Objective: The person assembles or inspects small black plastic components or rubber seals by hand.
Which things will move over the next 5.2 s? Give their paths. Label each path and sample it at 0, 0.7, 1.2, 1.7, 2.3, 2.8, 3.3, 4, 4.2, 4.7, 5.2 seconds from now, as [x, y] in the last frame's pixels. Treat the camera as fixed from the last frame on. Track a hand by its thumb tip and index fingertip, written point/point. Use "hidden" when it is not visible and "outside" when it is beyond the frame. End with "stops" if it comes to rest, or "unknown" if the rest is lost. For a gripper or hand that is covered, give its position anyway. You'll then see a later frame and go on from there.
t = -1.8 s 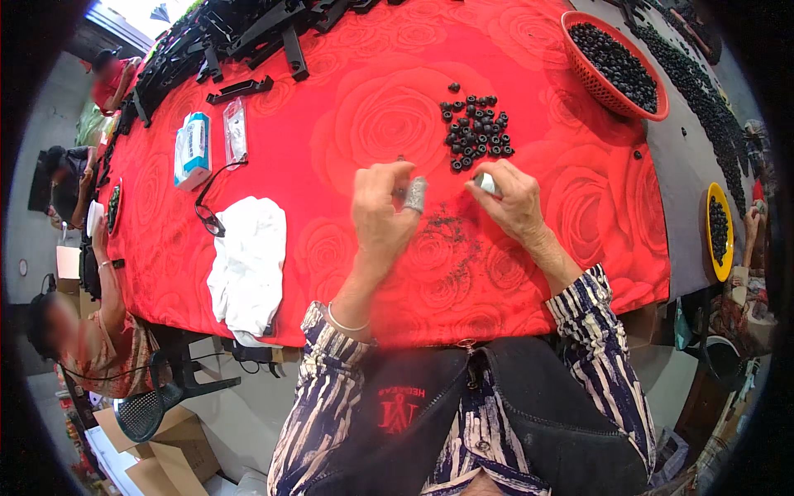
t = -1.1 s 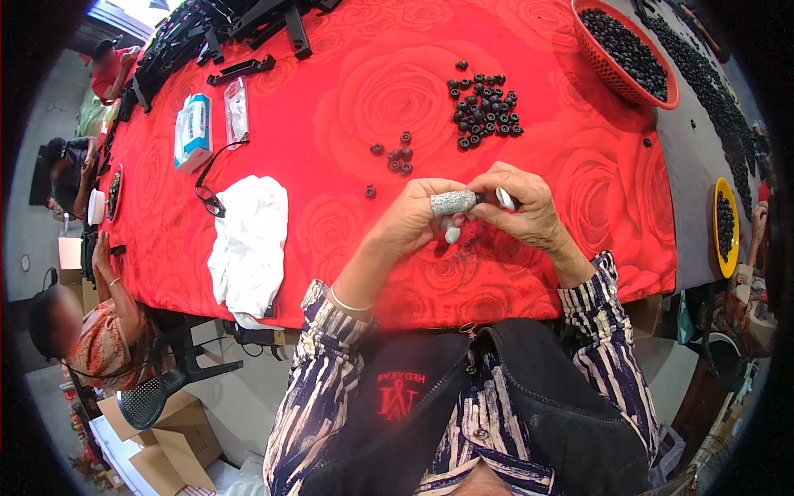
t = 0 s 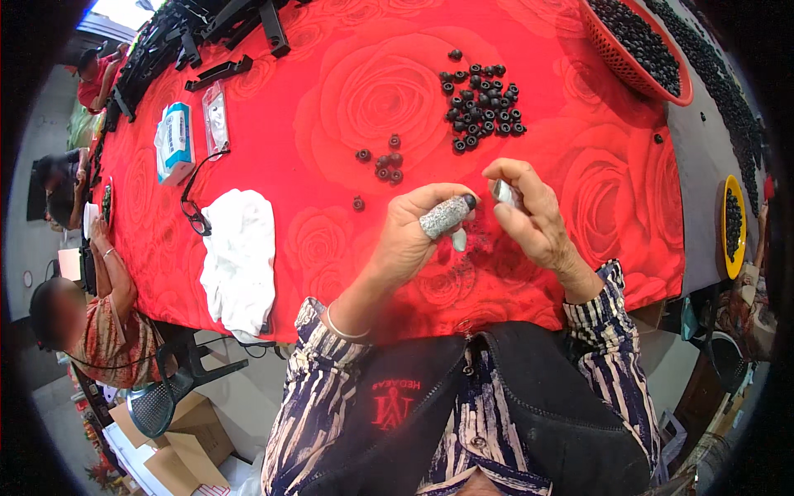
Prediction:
small black round plastic component: [469, 201] [469, 204] [469, 205] [468, 205] [465, 204] [466, 204] [464, 206] [467, 210] [467, 212] [457, 201] [476, 219]
small trimming blade with white wrapped handle: [502, 192] [483, 195] [483, 197] [482, 197] [481, 196] [479, 197] [478, 198] [479, 202] [479, 204] [492, 198] [498, 197]
left hand: [451, 206]/[465, 191] [457, 212]/[466, 194] [459, 213]/[468, 197] [457, 213]/[466, 198] [454, 210]/[463, 196] [455, 211]/[463, 198] [455, 210]/[462, 200] [454, 211]/[464, 203] [455, 211]/[465, 205] [443, 204]/[453, 195] [462, 229]/[471, 214]
right hand: [494, 206]/[491, 179] [487, 203]/[480, 185] [488, 208]/[481, 188] [488, 205]/[480, 187] [485, 207]/[482, 189] [484, 205]/[479, 187] [484, 207]/[479, 189] [485, 212]/[479, 194] [485, 213]/[480, 197] [489, 211]/[486, 190] [483, 214]/[476, 198]

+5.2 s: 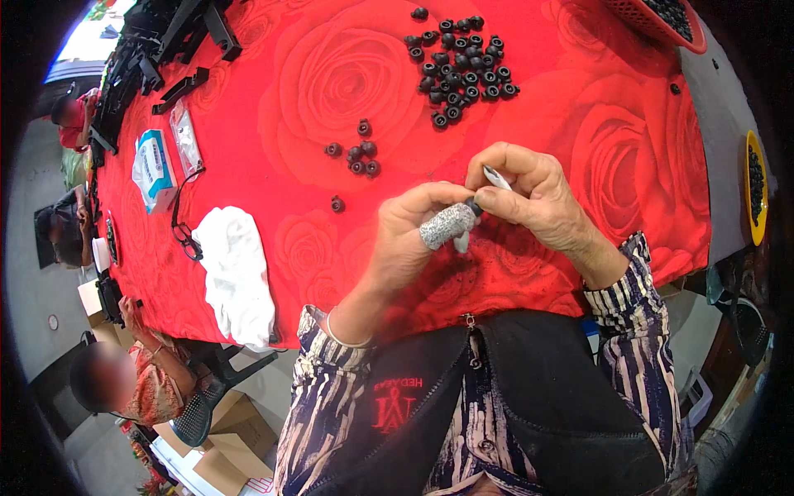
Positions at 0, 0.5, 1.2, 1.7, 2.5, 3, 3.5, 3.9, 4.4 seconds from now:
small black round plastic component: [474, 206] [460, 189] [455, 185] [455, 189] [459, 191] [458, 192] [462, 195] [456, 186] [460, 187]
small trimming blade with white wrapped handle: [496, 179] [480, 228] [488, 239] [481, 178] [478, 182] [477, 184] [477, 186] [477, 182] [481, 175]
left hand: [459, 219]/[468, 199] [445, 197]/[457, 176] [445, 194]/[454, 179] [445, 196]/[455, 181] [456, 205]/[460, 185] [453, 203]/[458, 186] [450, 200]/[459, 188] [448, 195]/[455, 181] [452, 198]/[456, 181]
right hand: [480, 201]/[471, 181] [479, 227]/[465, 183] [489, 234]/[463, 189] [486, 188]/[479, 165] [483, 194]/[478, 170] [483, 193]/[477, 172] [482, 197]/[475, 175] [479, 195]/[476, 175] [482, 187]/[480, 167]

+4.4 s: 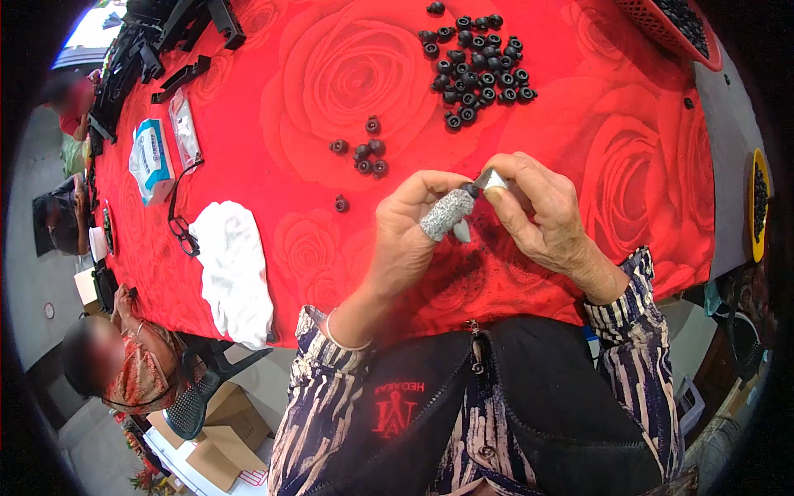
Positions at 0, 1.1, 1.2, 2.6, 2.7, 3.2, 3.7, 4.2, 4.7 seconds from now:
small black round plastic component: [470, 191] [480, 204] [480, 205] [491, 216] [492, 218] [486, 214] [487, 203] [492, 222] [481, 218]
small trimming blade with white wrapped handle: [493, 180] [508, 185] [508, 186] [529, 270] [532, 272] [540, 246] [527, 214] [524, 249] [514, 229]
left hand: [461, 202]/[466, 184] [473, 216]/[478, 197] [474, 217]/[478, 198] [469, 217]/[485, 205] [470, 220]/[487, 205] [481, 235]/[486, 202] [484, 223]/[479, 197] [470, 218]/[487, 210] [463, 212]/[487, 212]
right hand: [493, 192]/[492, 171] [489, 205]/[488, 185] [490, 205]/[487, 187] [500, 230]/[503, 226] [502, 226]/[506, 227] [506, 223]/[508, 205] [488, 219]/[495, 193] [486, 241]/[496, 209] [493, 244]/[488, 207]

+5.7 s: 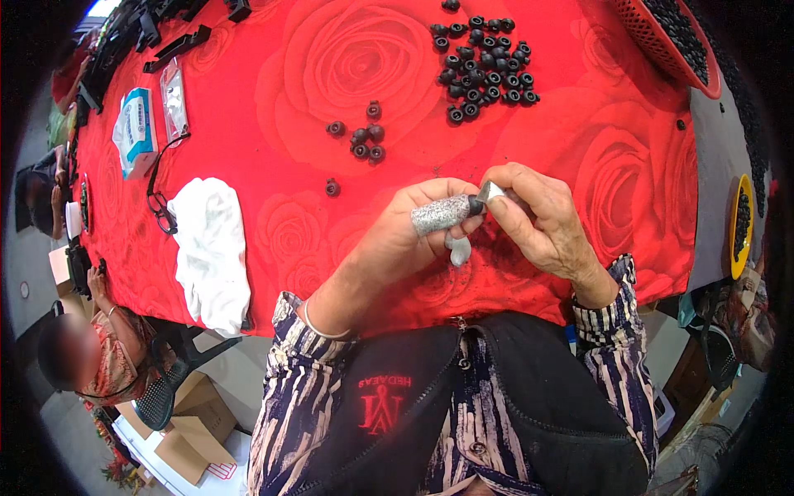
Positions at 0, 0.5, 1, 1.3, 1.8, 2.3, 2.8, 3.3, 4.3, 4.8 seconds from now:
small black round plastic component: [475, 205] [473, 202] [472, 196] stops
left hand: [456, 196]/[479, 194] [455, 197]/[478, 192] [452, 192]/[470, 187] stops

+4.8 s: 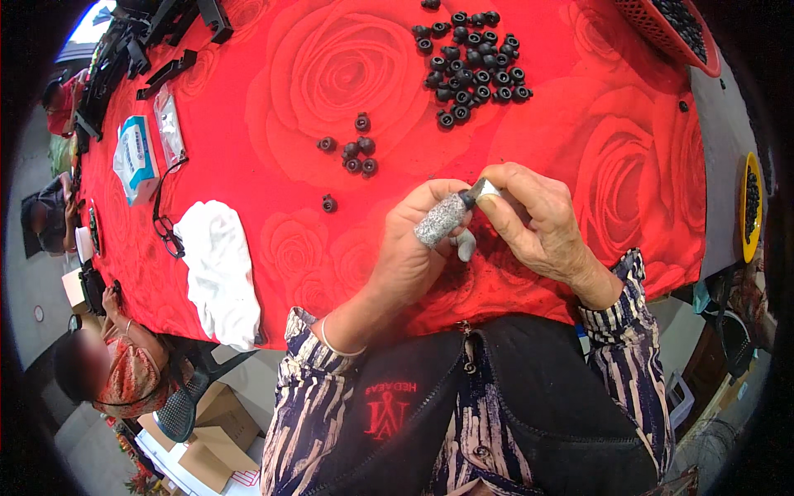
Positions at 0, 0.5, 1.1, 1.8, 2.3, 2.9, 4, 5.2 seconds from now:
small trimming blade with white wrapped handle: [485, 190] [488, 226] [492, 246] [494, 190] [490, 192] [488, 193] [489, 187] [480, 193]
left hand: [452, 201]/[464, 187] [459, 204]/[478, 197] [445, 188]/[466, 187] [452, 208]/[465, 190] [454, 210]/[467, 189] [454, 209]/[464, 191] stops
right hand: [486, 200]/[485, 184] [484, 224]/[480, 192] [477, 239]/[476, 204] [495, 200]/[495, 173] [490, 204]/[494, 177] [488, 202]/[491, 181] [489, 199]/[491, 176] [485, 200]/[485, 180]

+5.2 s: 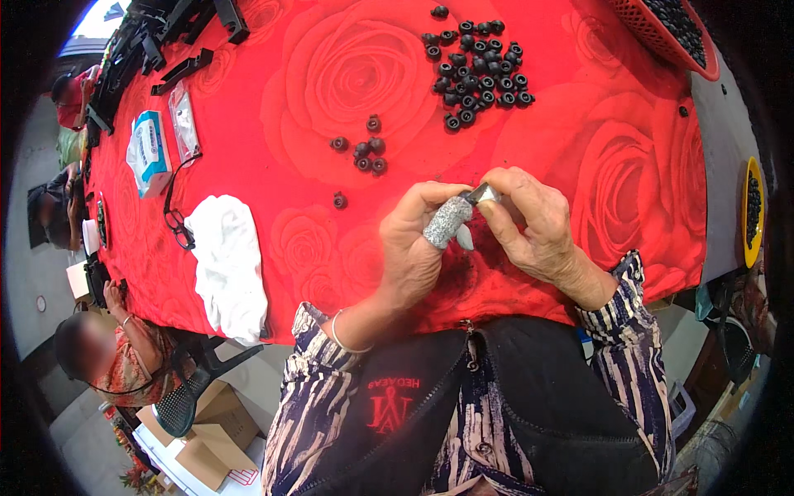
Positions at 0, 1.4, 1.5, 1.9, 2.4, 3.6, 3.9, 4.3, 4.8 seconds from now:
small black round plastic component: [468, 198] [481, 202] [481, 206] [481, 205] [486, 210] [491, 221] [484, 211] [488, 232] [487, 234]
small trimming blade with white wrapped handle: [484, 193] [519, 192] [515, 192] [525, 186] [527, 203] [531, 219] [533, 212] [531, 226] [530, 226]
left hand: [462, 211]/[465, 189] [468, 212]/[474, 193] [472, 220]/[477, 199] [467, 217]/[473, 192] [474, 228]/[471, 196] [457, 199]/[480, 191] [451, 192]/[473, 183] [452, 205]/[473, 191] [458, 224]/[475, 191]
right hand: [488, 200]/[488, 181] [491, 207]/[492, 191] [486, 203]/[486, 192] [504, 198]/[489, 187] [492, 224]/[487, 198] [488, 237]/[486, 207] [486, 235]/[486, 198] [488, 255]/[483, 219] [488, 257]/[482, 221]

